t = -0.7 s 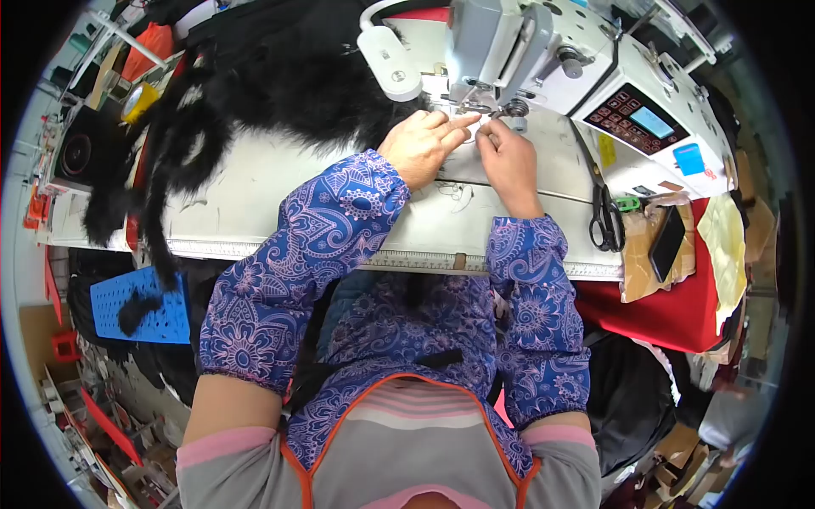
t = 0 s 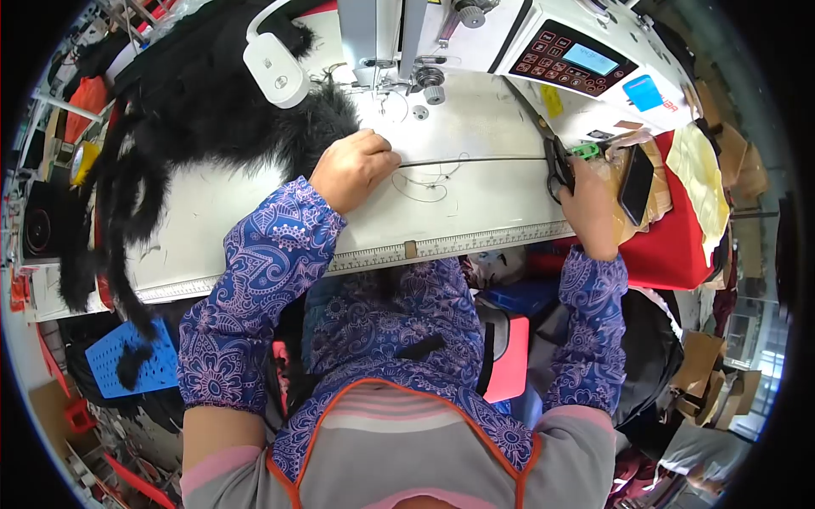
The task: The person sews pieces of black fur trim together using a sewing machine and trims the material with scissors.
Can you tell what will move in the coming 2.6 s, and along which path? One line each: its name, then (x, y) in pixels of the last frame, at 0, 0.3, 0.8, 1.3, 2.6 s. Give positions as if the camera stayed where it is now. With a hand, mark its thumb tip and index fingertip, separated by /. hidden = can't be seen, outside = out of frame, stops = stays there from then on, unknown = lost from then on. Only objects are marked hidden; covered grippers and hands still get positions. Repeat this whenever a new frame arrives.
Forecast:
large black-handled scissors: (550, 141) (547, 158) (498, 178) (533, 132) (533, 132)
left hand: (390, 169)/(394, 160) (382, 156)/(384, 149) (383, 153)/(385, 147) (359, 120)/(360, 114) (371, 111)/(368, 104)
right hand: (564, 183)/(573, 162) (552, 206)/(573, 177) (519, 236)/(534, 198) (677, 138)/(686, 142) (424, 118)/(425, 115)

